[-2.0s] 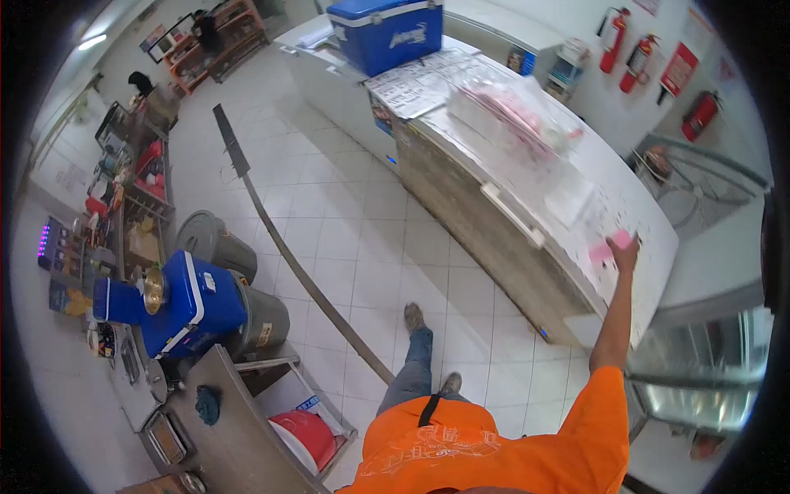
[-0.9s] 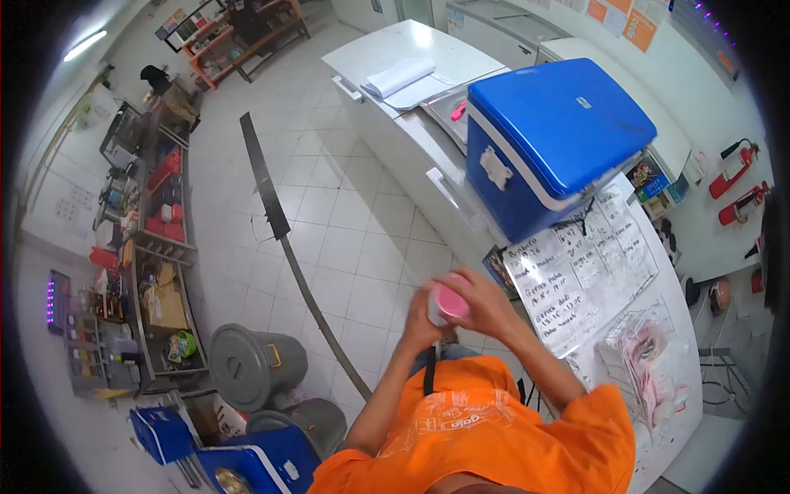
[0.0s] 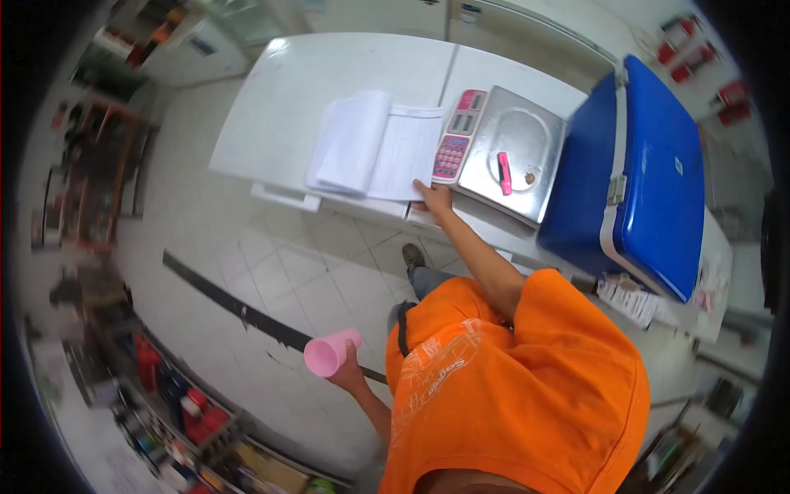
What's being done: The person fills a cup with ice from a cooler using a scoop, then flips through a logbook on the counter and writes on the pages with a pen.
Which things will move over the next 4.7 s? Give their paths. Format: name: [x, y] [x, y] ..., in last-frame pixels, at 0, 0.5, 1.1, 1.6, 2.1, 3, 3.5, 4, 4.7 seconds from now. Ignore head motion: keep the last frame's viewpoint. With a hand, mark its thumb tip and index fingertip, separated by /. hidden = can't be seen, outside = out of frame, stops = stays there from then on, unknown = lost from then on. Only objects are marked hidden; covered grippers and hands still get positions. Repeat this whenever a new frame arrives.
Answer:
pink plastic cup: [331, 352] [278, 270] [263, 230] [273, 222] [253, 240] [207, 284] hidden hidden [267, 135]
open white logbook: [375, 148] [372, 146] [536, 25] [677, 190] [684, 187] stops
white chest freezer lid: [333, 117] [333, 117] [333, 117] [333, 117] [333, 117] [299, 19] hidden hidden [282, 9]
left hand: [350, 340]/[323, 341] [293, 267]/[274, 262] [276, 230]/[261, 219] [286, 225]/[271, 211] [265, 241]/[254, 234] [219, 282]/[209, 283] unknown
right hand: [415, 178]/[420, 179] [410, 184]/[416, 176] [591, 90]/[595, 91] [667, 250]/[660, 247] [396, 186]/[394, 188] [219, 60]/[237, 34] unknown

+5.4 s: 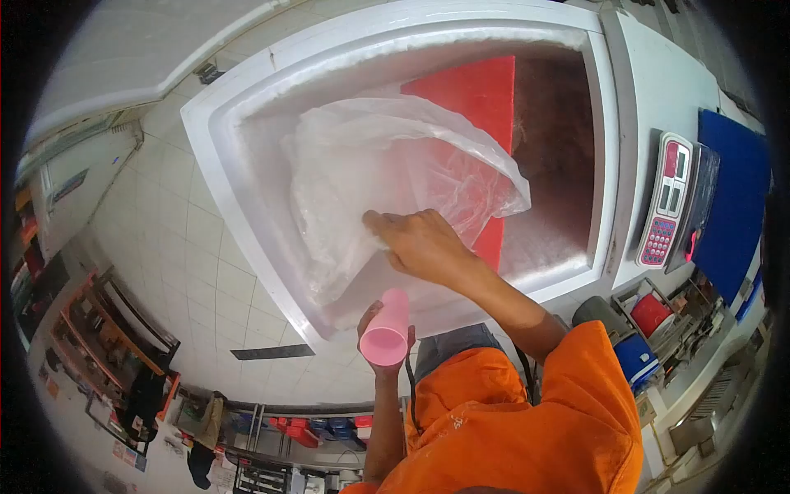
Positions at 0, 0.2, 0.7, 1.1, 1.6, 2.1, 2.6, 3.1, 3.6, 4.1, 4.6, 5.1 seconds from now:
pink plastic cup: [386, 332] [383, 344] [376, 406] [392, 425] [491, 410] [540, 422] [562, 432] [571, 433] [578, 437] [576, 440] [581, 437] [583, 437]
clear empty plastic bag: [413, 167] [431, 129] [454, 93] [454, 93] [454, 93] hidden hidden hidden hidden hidden hidden hidden
left hand: [414, 328]/[376, 309] [411, 340]/[373, 323] [398, 395]/[363, 391] [411, 414]/[385, 415] [497, 409]/[495, 404] [536, 424]/[543, 419] [556, 434]/[562, 430] [566, 435]/[573, 430] [574, 438]/[580, 434] [574, 440]/[580, 436] [578, 438]/[585, 434] [579, 439]/[587, 434]
right hand: [394, 245]/[372, 218] [430, 183]/[415, 156] [593, 197]/[583, 180] [558, 312]/[554, 303] [527, 393]/[526, 391] [510, 428]/[510, 426] [568, 448]/[569, 447] [581, 451]/[589, 451] [602, 452]/[605, 453] [596, 436]/[594, 434] [598, 436]/[600, 434] [598, 431]/[598, 429]

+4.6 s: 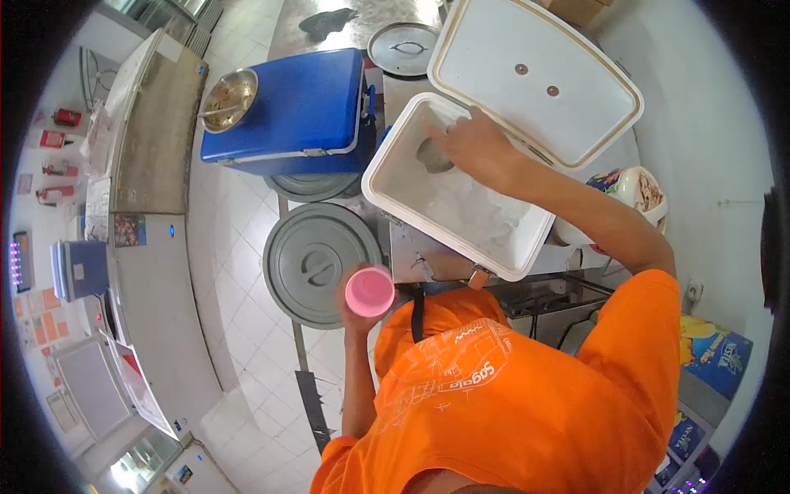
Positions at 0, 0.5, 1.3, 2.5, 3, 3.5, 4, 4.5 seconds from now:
pink plastic cup: [370, 291] [409, 265] [350, 275] [360, 239] [361, 246] [356, 234] [443, 189] [436, 170]
metal ice scoop: [434, 154] [413, 168] [416, 180] [410, 156] [408, 187] [448, 170] [513, 144] [546, 146]
left hand: [394, 294]/[367, 269] [429, 276]/[408, 236] [378, 281]/[352, 250] [381, 252]/[353, 213] [387, 259]/[361, 220] [377, 252]/[345, 214] [462, 215]/[435, 158] [466, 192]/[433, 147]
right hand: [454, 152]/[449, 145] [437, 162]/[429, 160] [447, 175]/[435, 165] [438, 161]/[433, 158] [440, 182]/[422, 174] [489, 171]/[477, 155] [569, 128]/[544, 110] [589, 158]/[572, 133]

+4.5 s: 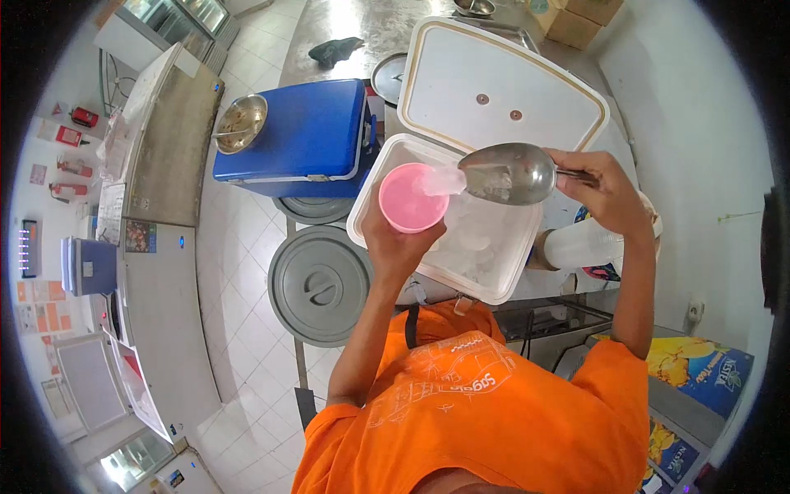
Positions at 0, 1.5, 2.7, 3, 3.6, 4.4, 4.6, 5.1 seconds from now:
pink plastic cup: [413, 199] outside [140, 479] [134, 476] [118, 466] [101, 451] stops
white chest freezer lid: [90, 383] [90, 383] [90, 383] [90, 383] [92, 402] [97, 388] stops
small blue cooler's lid: [500, 96] [436, 214] hidden hidden hidden hidden hidden hidden
left hand: [442, 219]/[411, 178] outside [144, 482]/[142, 474] [133, 473]/[133, 472] [117, 463]/[118, 466] [99, 447]/[101, 454] [100, 447]/[101, 454] [99, 454]/[101, 456]
right hand: [557, 183]/[541, 159] [451, 282]/[442, 244] [177, 365]/[178, 364] [163, 383]/[164, 382] [98, 385]/[96, 385] [66, 390]/[58, 383] stops

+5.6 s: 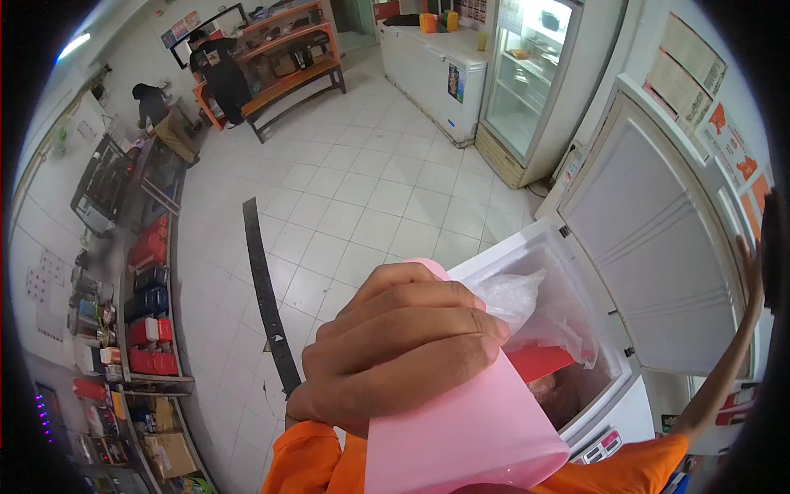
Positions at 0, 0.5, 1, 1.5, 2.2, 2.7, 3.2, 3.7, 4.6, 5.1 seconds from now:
pink plastic cup: [457, 408] [246, 420] [172, 410] [420, 388] [518, 346] stops
white chest freezer lid: [654, 235] [584, 293] [531, 340] [537, 313] stops
left hand: [523, 362]/[498, 343] [295, 393]/[269, 383] [199, 401]/[182, 388] [446, 389]/[437, 335] [450, 321]/[459, 293] [340, 193]/[345, 184] [332, 102]/[340, 109] [312, 56]/[320, 60] [307, 26]/[312, 27] [290, 37]/[291, 37]
right hand: [738, 242]/[754, 237] [599, 382]/[620, 372] [451, 408]/[464, 402] [448, 399]/[457, 389] [502, 338]/[521, 338] [490, 348]/[502, 366] [317, 102]/[315, 117] [291, 70]/[295, 76] [291, 33]/[296, 36] [299, 34]/[300, 36]

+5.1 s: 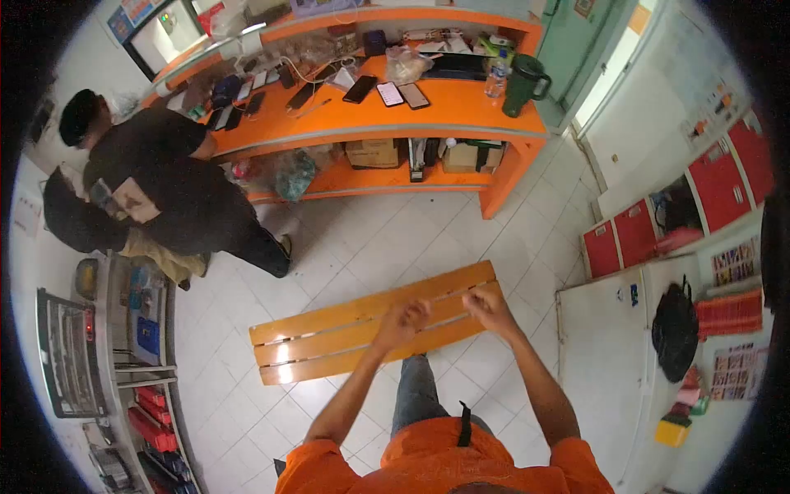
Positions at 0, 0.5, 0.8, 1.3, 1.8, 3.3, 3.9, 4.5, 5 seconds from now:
pen: [314, 107] [314, 107] [315, 110] [378, 280] hidden hidden hidden hidden hidden
left hand: [422, 319]/[427, 314] [339, 127]/[337, 124] [320, 112]/[317, 105] [377, 289]/[378, 288] outside outside unknown
right hand: [464, 298]/[465, 303] [436, 134]/[433, 110] [437, 138]/[434, 109] [432, 139]/[430, 114] [433, 444]/[428, 443] outside unknown

